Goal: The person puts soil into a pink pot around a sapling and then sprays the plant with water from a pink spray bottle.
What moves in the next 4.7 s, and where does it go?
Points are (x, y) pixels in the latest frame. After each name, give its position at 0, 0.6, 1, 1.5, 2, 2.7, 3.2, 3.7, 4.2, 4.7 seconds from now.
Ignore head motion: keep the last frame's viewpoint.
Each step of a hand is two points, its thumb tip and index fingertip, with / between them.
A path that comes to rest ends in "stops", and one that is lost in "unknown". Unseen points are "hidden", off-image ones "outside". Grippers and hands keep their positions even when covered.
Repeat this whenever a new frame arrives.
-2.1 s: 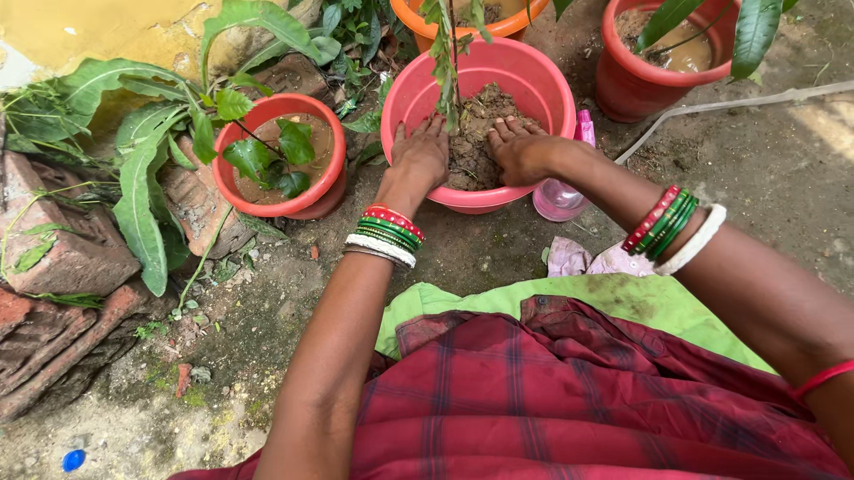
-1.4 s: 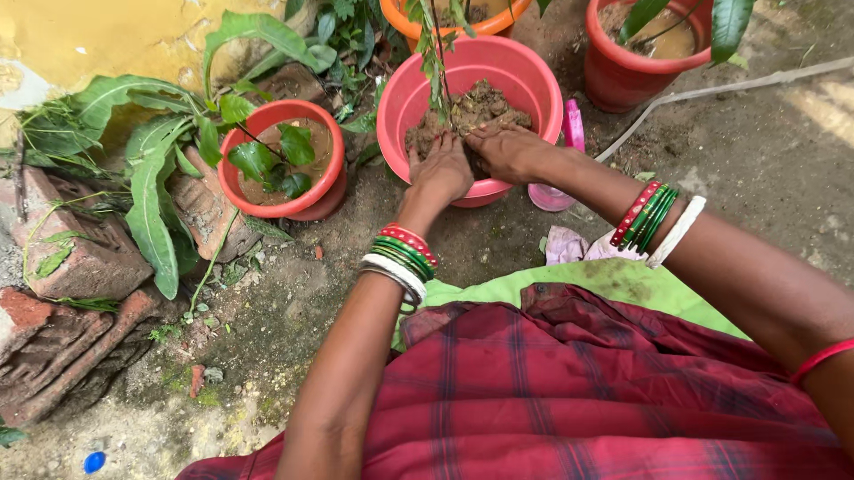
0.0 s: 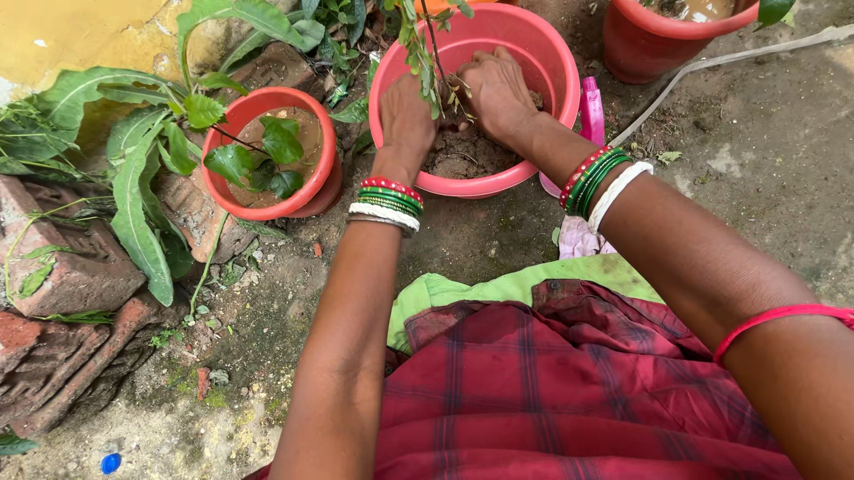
left hand: (434, 90)/(429, 90) (429, 105)/(419, 103) (447, 122)/(463, 107) (470, 109)/(494, 90) (491, 93)/(506, 85) (509, 125)/(491, 79) (504, 121)/(495, 87) (545, 116)/(543, 58) (430, 84)/(481, 49) (485, 97)/(500, 92)
right hand: (464, 94)/(462, 82) (486, 109)/(482, 84) (499, 131)/(489, 95) (542, 111)/(525, 73) (533, 123)/(533, 110) (528, 136)/(525, 70) (624, 67)/(604, 4) (580, 105)/(568, 41) (627, 71)/(626, 38) (562, 158)/(579, 123)

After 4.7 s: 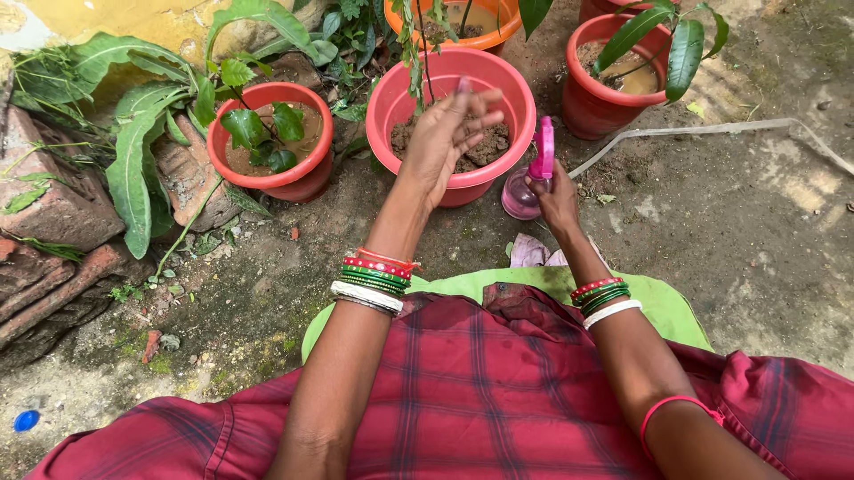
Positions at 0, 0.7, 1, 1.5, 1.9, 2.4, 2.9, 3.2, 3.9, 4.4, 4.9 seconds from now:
pink spray bottle: (534, 177) (546, 95) (523, 116) (530, 140) (490, 112) (467, 120) (461, 123) (463, 126) (486, 156) (496, 161) (495, 156)
left hand: (470, 96)/(480, 98) (480, 113)/(477, 91) (484, 124)/(486, 100) (485, 98)/(491, 78) (453, 103)/(488, 102) (458, 110)/(457, 112) (423, 97)/(417, 117) (392, 84)/(389, 62) (389, 63)/(410, 49) (412, 78)/(416, 42) (419, 91)/(408, 62)
right hand: (521, 181)/(536, 158) (540, 92)/(546, 71) (496, 126)/(554, 37) (513, 125)/(538, 64) (469, 84)/(522, 11) (479, 105)/(504, 47) (462, 109)/(482, 54) (460, 119)/(472, 60) (456, 131)/(464, 105) (464, 131)/(476, 107) (468, 133)/(467, 107)

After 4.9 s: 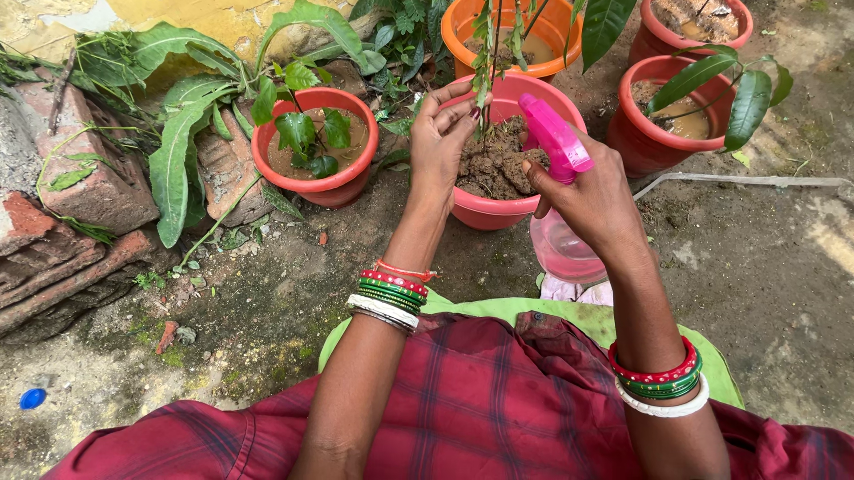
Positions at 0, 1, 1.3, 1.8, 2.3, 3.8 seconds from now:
left hand: (474, 117)/(467, 88) (477, 119)/(465, 99) (469, 113)/(463, 96) (480, 123)/(463, 94) (454, 100)/(463, 87) (458, 79)/(472, 64)
right hand: (528, 167)/(529, 141) (517, 175)/(521, 147) (514, 175)/(519, 146) (510, 178)/(514, 151) (524, 180)/(528, 155) (535, 171)/(546, 145)

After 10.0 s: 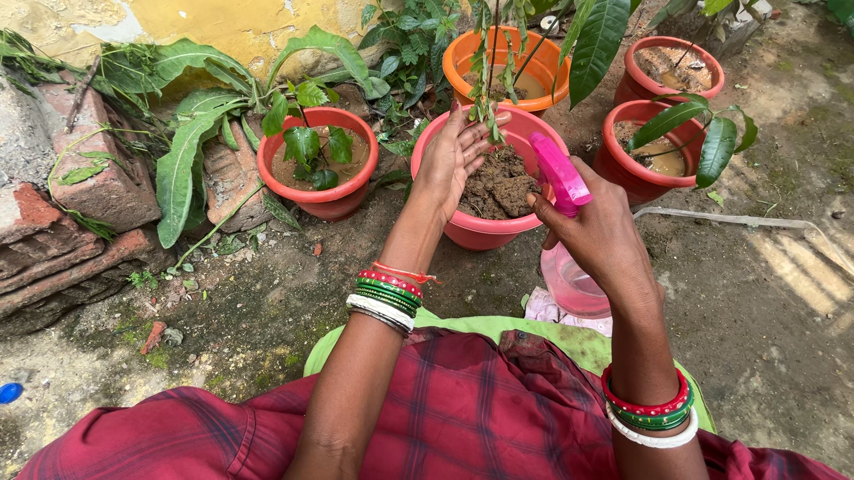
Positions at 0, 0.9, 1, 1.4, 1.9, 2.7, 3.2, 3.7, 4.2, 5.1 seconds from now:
left hand: (454, 107)/(483, 107) (453, 105)/(488, 105) (454, 108)/(485, 107) (454, 110)/(481, 109) (447, 101)/(469, 96) (460, 103)/(490, 112) (460, 109)/(472, 105) (462, 108)/(476, 107) (462, 113)/(470, 119) (446, 133)/(444, 113)

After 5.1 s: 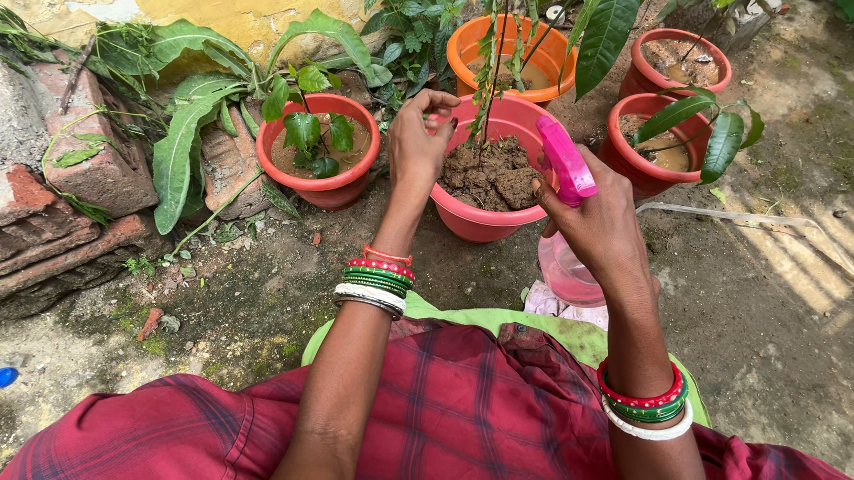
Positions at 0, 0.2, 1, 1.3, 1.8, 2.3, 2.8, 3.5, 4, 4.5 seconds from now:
left hand: (450, 123)/(449, 103) (450, 118)/(452, 110) (455, 136)/(434, 90) (459, 135)/(440, 111) (456, 138)/(450, 116) (489, 123)/(475, 81) (490, 126)/(485, 90) (487, 131)/(482, 111) (486, 138)/(476, 118) (469, 118)/(465, 98)

